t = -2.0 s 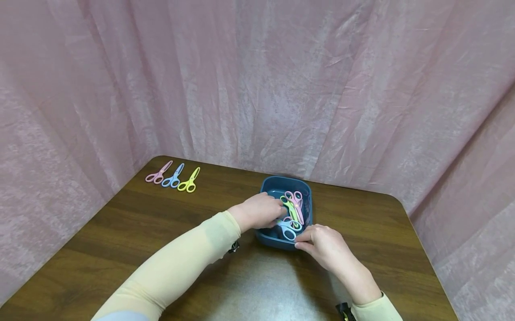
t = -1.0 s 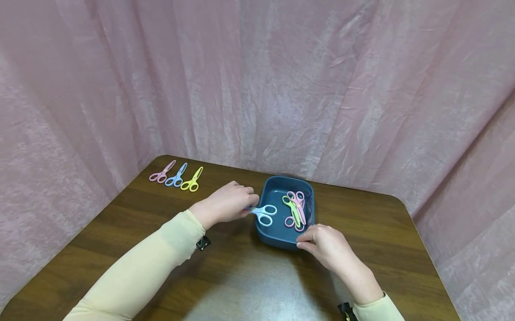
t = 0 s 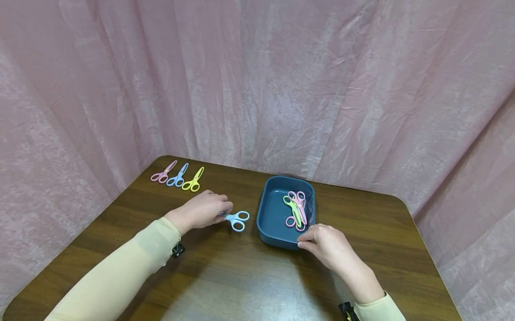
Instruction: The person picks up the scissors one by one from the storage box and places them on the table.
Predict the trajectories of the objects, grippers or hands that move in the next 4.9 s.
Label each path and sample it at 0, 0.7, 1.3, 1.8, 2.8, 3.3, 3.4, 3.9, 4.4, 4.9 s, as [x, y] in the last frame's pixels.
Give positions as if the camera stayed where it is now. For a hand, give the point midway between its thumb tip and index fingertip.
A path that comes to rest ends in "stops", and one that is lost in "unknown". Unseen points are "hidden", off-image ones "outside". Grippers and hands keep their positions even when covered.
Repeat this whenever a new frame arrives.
light blue scissors: [231, 218] [227, 223] [226, 223] [225, 216] [224, 218] [224, 218] [223, 217] [222, 210] [219, 201] [217, 194]
left hand: [222, 218] [218, 221] [221, 216] [232, 227] [229, 236] [228, 238] [228, 237] [227, 229] [225, 217] [223, 207]

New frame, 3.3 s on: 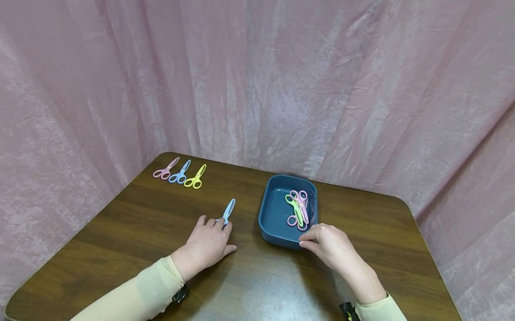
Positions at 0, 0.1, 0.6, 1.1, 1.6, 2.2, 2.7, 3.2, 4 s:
light blue scissors: [226, 216] [225, 215] [224, 208] [222, 198] [220, 191] [217, 184] [216, 182] stops
left hand: [230, 235] [230, 235] [229, 227] [227, 215] [225, 205] [223, 196] [223, 195] [221, 194] [229, 190]

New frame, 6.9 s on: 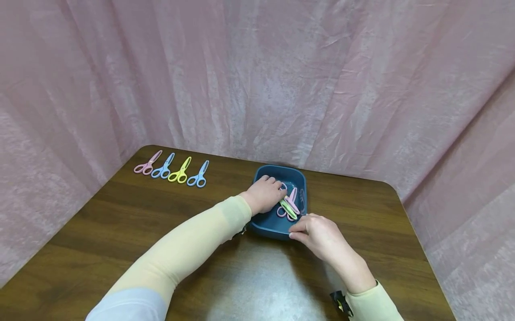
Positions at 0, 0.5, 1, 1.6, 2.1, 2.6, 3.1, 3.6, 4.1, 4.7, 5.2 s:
pink scissors: [287, 199] [281, 200] [278, 201] [275, 201] [275, 200] [277, 196] [270, 185] [254, 182] [236, 185] [220, 197] [218, 206]
left hand: [281, 196] [274, 198] [275, 200] [275, 208] [274, 208] [275, 204] [269, 196] [254, 194] [236, 197] [223, 207] [218, 216]

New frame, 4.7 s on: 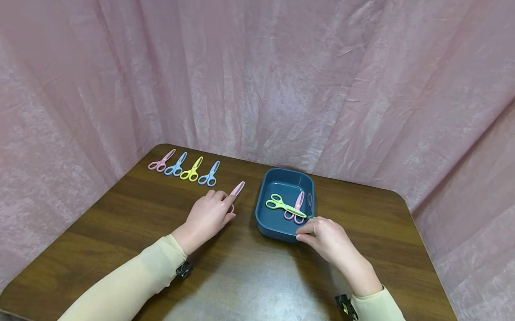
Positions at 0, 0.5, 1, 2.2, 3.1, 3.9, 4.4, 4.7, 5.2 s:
pink scissors: [231, 196] [228, 205] [226, 207] [225, 209] [227, 197] [229, 183] [229, 180] stops
left hand: [233, 206] [228, 214] [225, 218] [227, 231] [230, 215] [235, 199] [235, 196] stops

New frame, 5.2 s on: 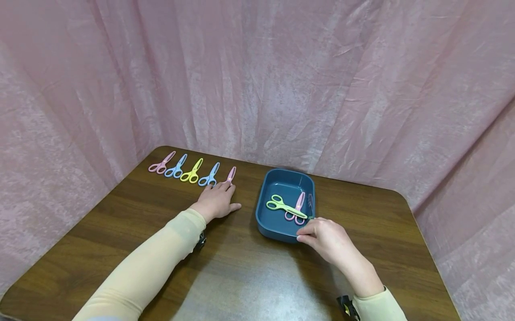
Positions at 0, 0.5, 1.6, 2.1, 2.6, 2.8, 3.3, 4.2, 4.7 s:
left hand: [235, 194] [238, 188] [268, 199] [281, 205] stops

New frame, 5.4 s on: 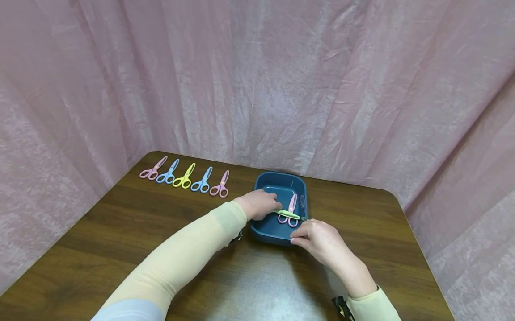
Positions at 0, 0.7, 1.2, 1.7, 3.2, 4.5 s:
light green scissors: [281, 212] [282, 213] [281, 208] [275, 198] [235, 207] [217, 225]
left hand: [274, 211] [273, 211] [275, 210] [270, 204] [232, 213] [214, 233]

